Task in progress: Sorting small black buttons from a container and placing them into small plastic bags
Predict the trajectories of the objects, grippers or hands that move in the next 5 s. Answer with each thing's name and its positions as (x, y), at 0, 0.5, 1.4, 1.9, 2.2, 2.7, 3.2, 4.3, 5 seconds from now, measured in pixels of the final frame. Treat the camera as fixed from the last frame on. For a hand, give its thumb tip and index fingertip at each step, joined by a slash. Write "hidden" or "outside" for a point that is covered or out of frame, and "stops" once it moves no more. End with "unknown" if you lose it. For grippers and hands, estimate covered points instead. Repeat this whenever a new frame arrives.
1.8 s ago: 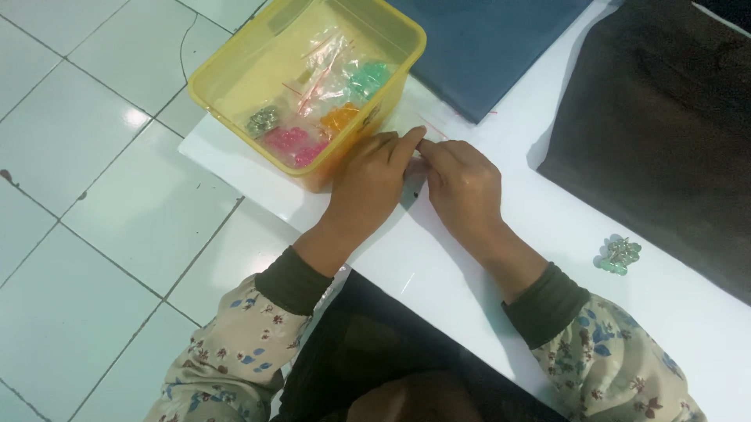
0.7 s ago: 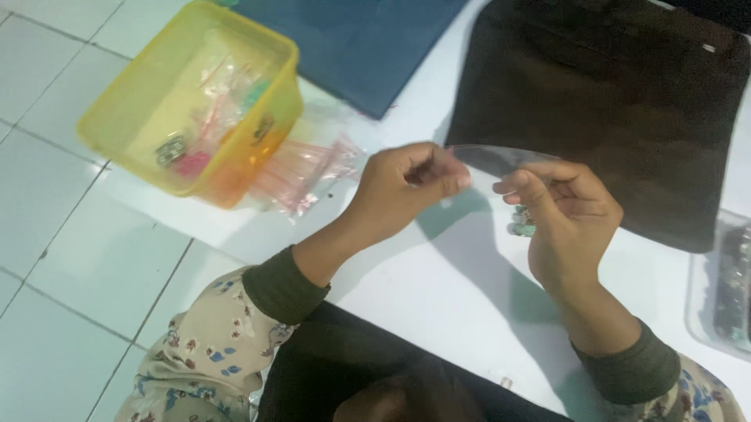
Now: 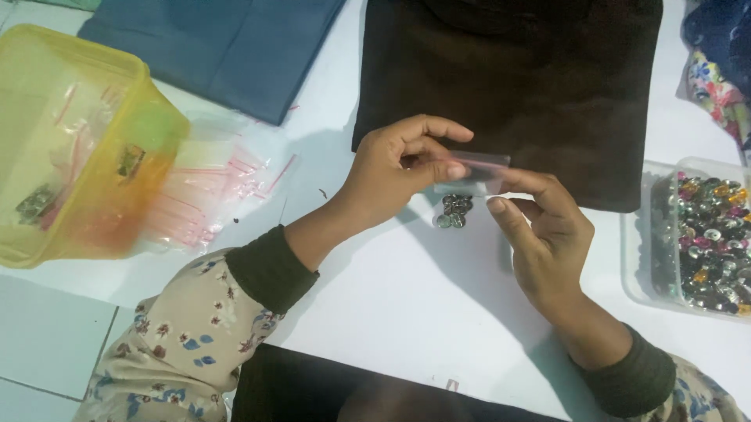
small clear zip bag: (474, 172) (466, 192) (466, 219) (454, 211) (424, 175) (416, 185) (426, 207) (435, 219) (411, 167)
left hand: (465, 169)/(468, 133) (471, 208)/(473, 155) (465, 230)/(493, 162) (461, 235)/(483, 171) (433, 195)/(437, 127) (434, 218)/(425, 138) (454, 248)/(453, 169) (467, 261)/(466, 180) (438, 190)/(412, 117)
right hand: (493, 196)/(501, 172) (485, 206)/(502, 174) (465, 222)/(469, 217) (457, 228)/(463, 221) (473, 209)/(469, 201) (442, 229)/(446, 221) (471, 221)/(477, 216) (478, 231)/(482, 233) (449, 217)/(443, 208)

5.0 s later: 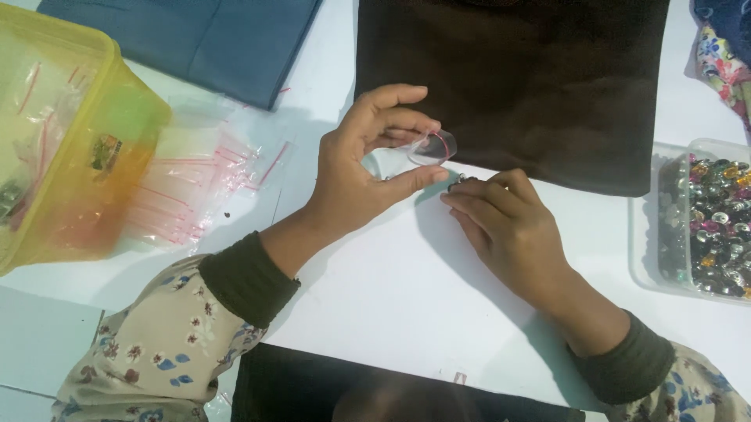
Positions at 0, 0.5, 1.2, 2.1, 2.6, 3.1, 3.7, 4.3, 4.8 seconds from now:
small clear zip bag: (417, 152) (420, 169) (442, 204) (425, 184) (438, 189) (441, 193) (431, 183) (426, 170) (429, 184)
bunch of shiny silver buttons: (458, 184) (464, 184) (446, 204) (406, 190) (412, 193) (407, 191) (402, 188) (404, 178) (408, 189)
left hand: (447, 177)/(418, 96) (456, 192)/(439, 116) (475, 237)/(469, 156) (465, 200)/(454, 129) (475, 211)/(472, 142) (474, 217)/(471, 146) (469, 209)/(457, 134) (456, 191)/(445, 118) (469, 206)/(461, 135)
right hand: (454, 205)/(448, 196) (457, 209)/(452, 204) (498, 201)/(505, 189) (464, 208)/(473, 205) (467, 208)/(473, 200) (498, 203)/(499, 197) (489, 178)/(494, 164) (477, 192)/(473, 177) (473, 175)/(467, 160)

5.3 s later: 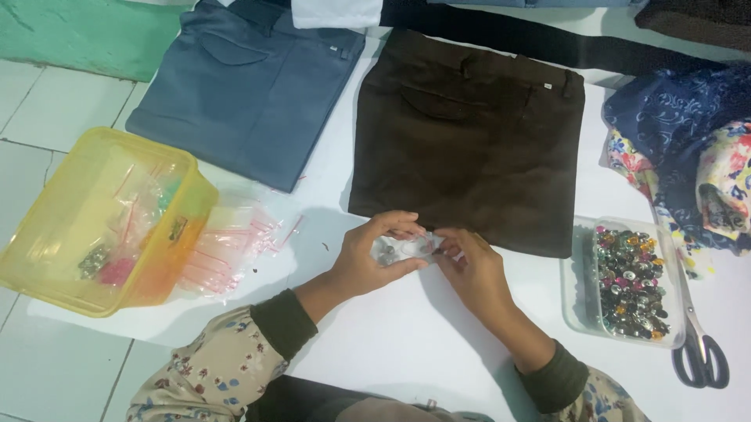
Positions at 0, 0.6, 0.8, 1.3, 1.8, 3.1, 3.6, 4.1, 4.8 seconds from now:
small clear zip bag: (404, 247) (404, 251) (400, 245) (399, 245) (403, 249) (371, 274) (136, 319) outside (92, 252)
bunch of shiny silver buttons: (388, 252) (390, 253) (387, 249) (386, 250) (389, 252) (371, 287) (194, 309) (50, 258) (36, 278)
left hand: (427, 262)/(416, 218) (428, 266)/(420, 221) (424, 258)/(413, 214) (425, 260)/(414, 215) (425, 261)/(416, 216) (398, 267)/(385, 208) (184, 293)/(177, 277) (21, 254)/outside (97, 269)/(88, 259)
right hand: (440, 258)/(440, 237) (437, 244)/(437, 233) (435, 248)/(434, 239) (432, 257)/(429, 249) (448, 233)/(445, 223) (400, 265)/(398, 259) (184, 287)/(173, 291) (16, 218)/(2, 222) (117, 237)/(108, 220)

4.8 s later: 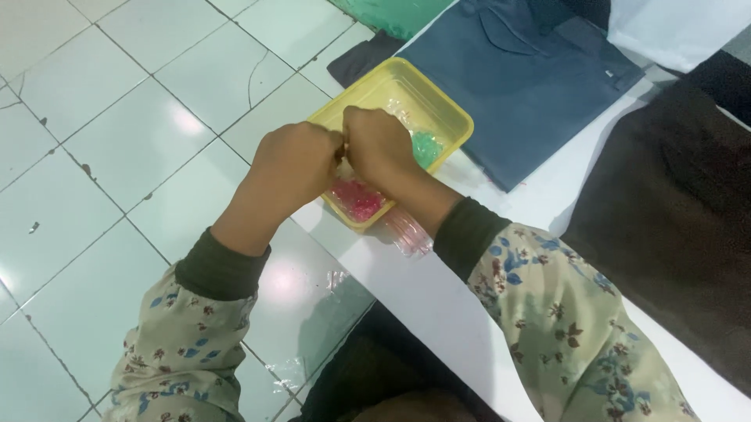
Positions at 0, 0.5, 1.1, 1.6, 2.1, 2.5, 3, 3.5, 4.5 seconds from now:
small clear zip bag: (344, 162) (323, 168) stops
bunch of shiny silver buttons: (336, 169) (320, 173) stops
left hand: (329, 176)/(327, 164) (432, 210)/(436, 193) outside outside outside outside outside outside (594, 308)/(619, 285)
right hand: (351, 156)/(351, 138) (474, 172)/(476, 161) outside outside outside outside outside outside (618, 324)/(622, 323)

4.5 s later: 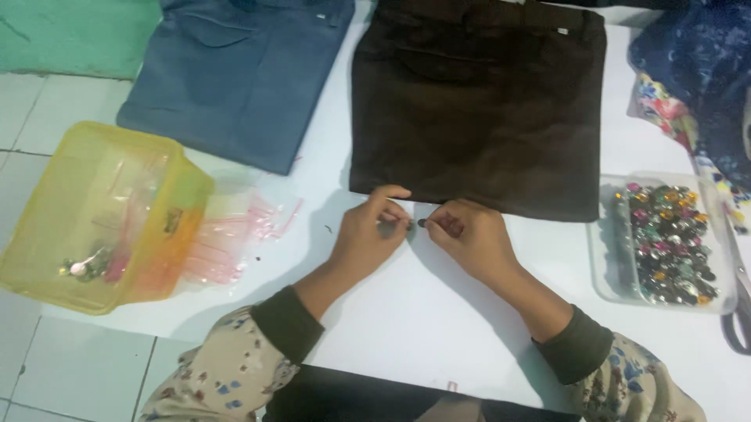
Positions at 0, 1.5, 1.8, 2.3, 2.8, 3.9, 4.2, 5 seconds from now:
small black button: hidden hidden hidden hidden hidden hidden (661, 216) (422, 229)
small black button: hidden hidden hidden hidden hidden hidden (675, 225) (436, 233)
left hand: (405, 225)/(408, 195) (643, 246)/(667, 230) (640, 234)/(653, 231) (648, 234)/(656, 227) (652, 233)/(650, 229) (682, 213)/(677, 211) (667, 210)/(670, 212) (419, 234)/(419, 234)
right hand: (430, 226)/(434, 222) (667, 227)/(668, 216) (698, 240)/(692, 224) (687, 244)/(678, 229) (686, 244)/(679, 235) (708, 228)/(703, 220) (696, 226)/(687, 221) (441, 232)/(441, 226)

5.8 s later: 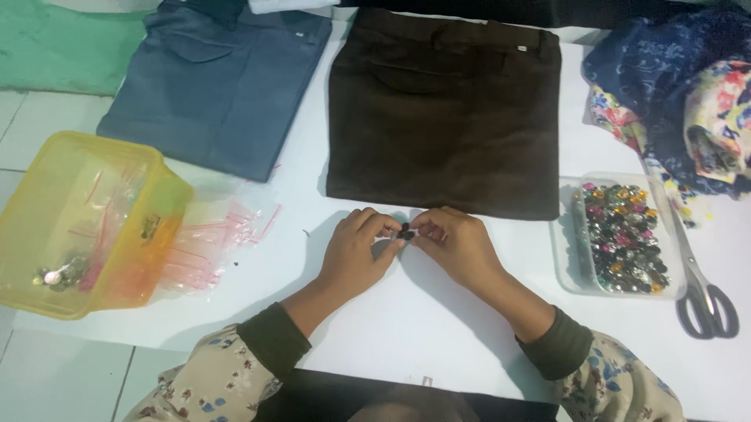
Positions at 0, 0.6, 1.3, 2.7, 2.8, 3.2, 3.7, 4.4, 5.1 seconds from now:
small black button: hidden hidden hidden hidden hidden hidden (548, 221) (408, 254) (398, 246)
small black button: hidden hidden hidden hidden hidden hidden (578, 216) (419, 256) (406, 247)
left hand: (398, 244)/(398, 232) (586, 251)/(604, 233) (622, 230)/(636, 214) (616, 219)/(643, 201) (616, 217)/(647, 197) (621, 211)/(645, 189) (538, 223)/(545, 185) (397, 260)/(399, 227) (389, 249)/(392, 226)
right hand: (419, 241)/(415, 227) (609, 233)/(609, 209) (672, 233)/(667, 214) (624, 229)/(626, 221) (622, 230)/(623, 221) (628, 226)/(629, 217) (585, 220)/(588, 213) (425, 255)/(423, 251) (415, 247)/(414, 246)

